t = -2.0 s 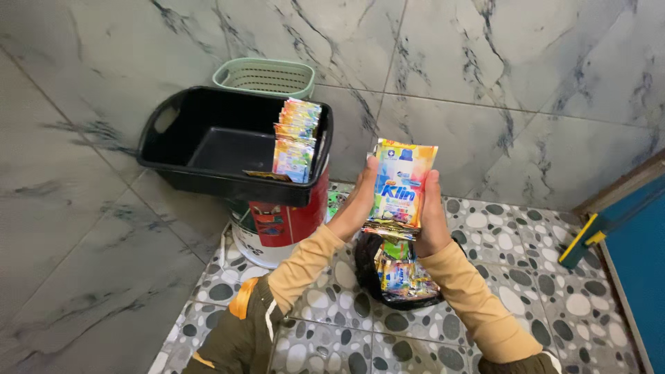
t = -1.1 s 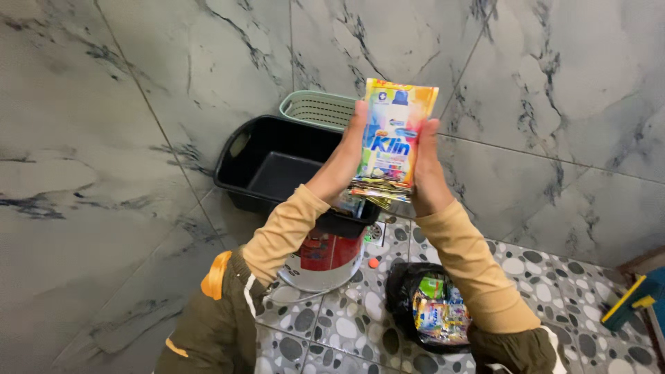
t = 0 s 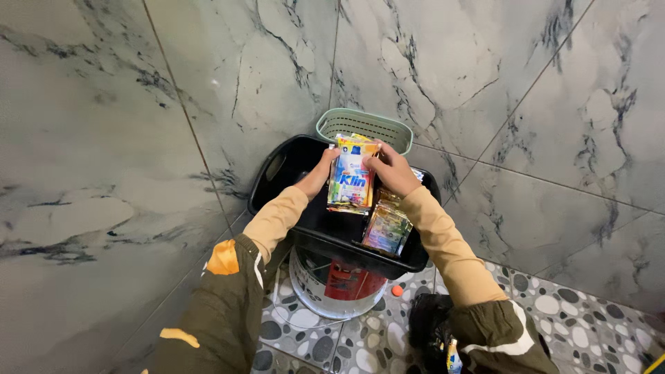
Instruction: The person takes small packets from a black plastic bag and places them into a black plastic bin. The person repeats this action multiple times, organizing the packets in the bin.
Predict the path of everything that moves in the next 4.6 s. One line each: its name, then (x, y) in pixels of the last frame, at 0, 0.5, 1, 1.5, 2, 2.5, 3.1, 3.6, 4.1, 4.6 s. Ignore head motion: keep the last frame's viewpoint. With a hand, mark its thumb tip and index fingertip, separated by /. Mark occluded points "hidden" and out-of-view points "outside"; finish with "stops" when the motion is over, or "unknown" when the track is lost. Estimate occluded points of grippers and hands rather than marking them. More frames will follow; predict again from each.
stack of colorful Klin detergent packets: (352, 177) (354, 188) (354, 191) (353, 192) (356, 191) (348, 200) stops
left hand: (336, 149)/(351, 155) (350, 173)/(337, 156) (344, 183)/(333, 149) (359, 189)/(330, 145) (358, 171)/(333, 142) (344, 143)/(350, 130) (386, 154)/(408, 143) (440, 184)/(462, 176) (472, 229)/(494, 226) (485, 277)/(500, 278)
right hand: (367, 160)/(373, 140) (365, 189)/(378, 157) (382, 171)/(381, 152) (384, 165)/(379, 150) (389, 165)/(386, 156) (429, 162)/(419, 149) (464, 185)/(452, 163) (519, 215)/(508, 191) (554, 263)/(543, 238) (538, 307)/(530, 287)

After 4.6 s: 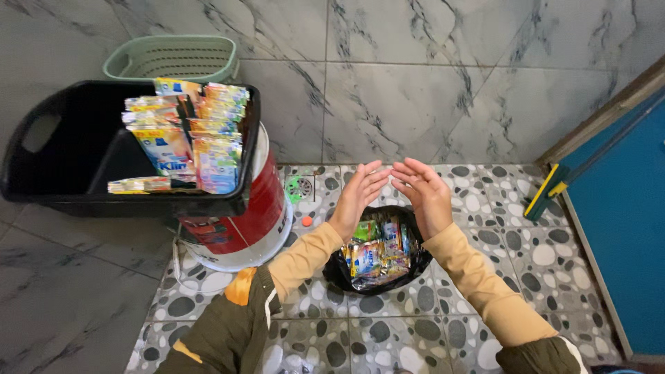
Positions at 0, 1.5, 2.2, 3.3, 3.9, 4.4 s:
strip of Klin detergent packets with yellow price labels: (372, 260) (372, 260) (372, 256) (395, 211) (377, 199) (403, 194)
left hand: (358, 167)/(381, 163) (357, 247)/(364, 238) (352, 239)/(359, 232) (362, 225)/(369, 217) (360, 157)/(368, 160) (388, 185)/(394, 175)
right hand: (413, 177)/(406, 161) (381, 251)/(375, 238) (391, 254)/(398, 248) (409, 183)/(403, 180) (394, 199)/(390, 200) (441, 152)/(404, 153)

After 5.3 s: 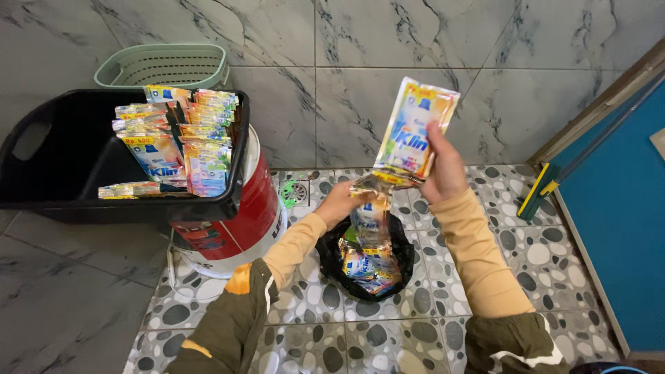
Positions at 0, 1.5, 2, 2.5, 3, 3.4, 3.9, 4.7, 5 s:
strip of Klin detergent packets with yellow price labels: (408, 149) (368, 171) (362, 165) (346, 140) (350, 137) (365, 155) (373, 168) (376, 161) (356, 138)
left hand: (371, 197)/(375, 191) (339, 146)/(352, 145) (360, 159)/(352, 158) (342, 134)/(338, 133) (344, 128)/(344, 129) (359, 148)/(363, 149) (371, 167)/(368, 162) (370, 158)/(367, 153) (353, 136)/(350, 134)
right hand: (436, 122)/(413, 117) (375, 157)/(373, 156) (370, 157)/(366, 150) (347, 220)/(342, 201) (371, 184)/(372, 195) (386, 153)/(376, 157) (395, 145)/(376, 142) (399, 138)/(378, 135) (390, 161)/(367, 160)

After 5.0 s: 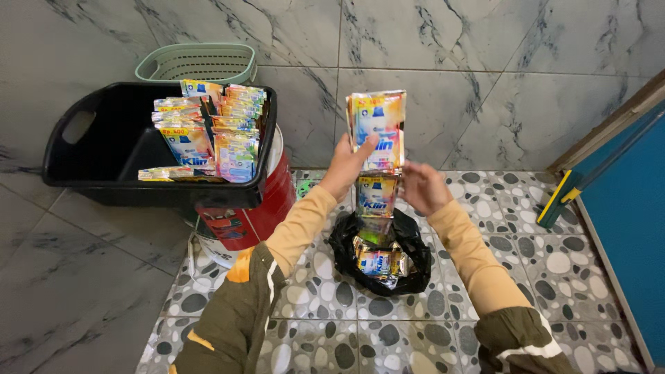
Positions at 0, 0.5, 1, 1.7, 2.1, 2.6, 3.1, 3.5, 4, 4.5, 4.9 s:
strip of Klin detergent packets with yellow price labels: (377, 140) (376, 137) (391, 151) (389, 161) (379, 156) (382, 157) (373, 156) (355, 145) (330, 130) (277, 116) (217, 96)
left hand: (374, 139)/(370, 138) (373, 135)/(370, 134) (383, 150)/(383, 151) (377, 160)/(371, 163) (367, 153)/(363, 158) (375, 161)/(355, 136) (365, 169)/(339, 136) (335, 159)/(317, 124) (301, 148)/(291, 109) (245, 136)/(234, 95) (185, 117)/(184, 78)
right hand: (409, 165)/(385, 163) (374, 215)/(371, 210) (406, 173)/(397, 174) (434, 136)/(399, 142) (394, 154)/(383, 148) (391, 156)/(386, 145) (404, 142)/(389, 134) (384, 131)/(373, 117) (363, 112)/(332, 105) (302, 94)/(282, 85) (239, 73)/(228, 65)

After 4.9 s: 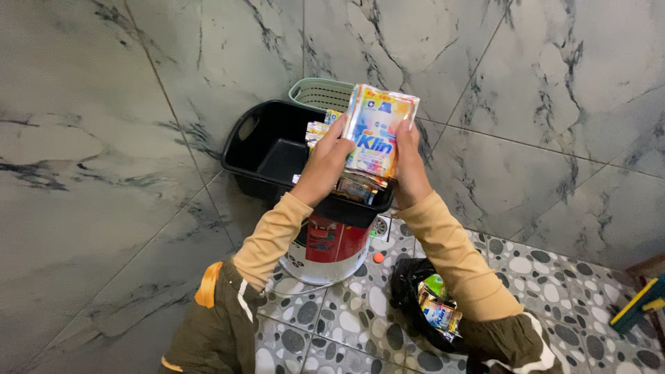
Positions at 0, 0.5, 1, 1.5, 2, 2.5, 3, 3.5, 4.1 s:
strip of Klin detergent packets with yellow price labels: (377, 134) (328, 114) (302, 104) (303, 117) (311, 135) (309, 137) (309, 139) (302, 136) (303, 143)
left hand: (350, 143)/(353, 113) (300, 121)/(296, 100) (294, 114)/(283, 89) (301, 118)/(286, 110) (305, 129)/(289, 116) (313, 142)/(288, 97) (318, 151)/(286, 103) (314, 138)/(287, 92) (304, 144)/(295, 111)
right hand: (407, 122)/(391, 113) (345, 106)/(341, 99) (310, 103)/(324, 66) (309, 113)/(319, 87) (315, 121)/(325, 105) (323, 123)/(328, 121) (317, 115)/(321, 112) (337, 111)/(336, 108) (356, 112)/(350, 111)

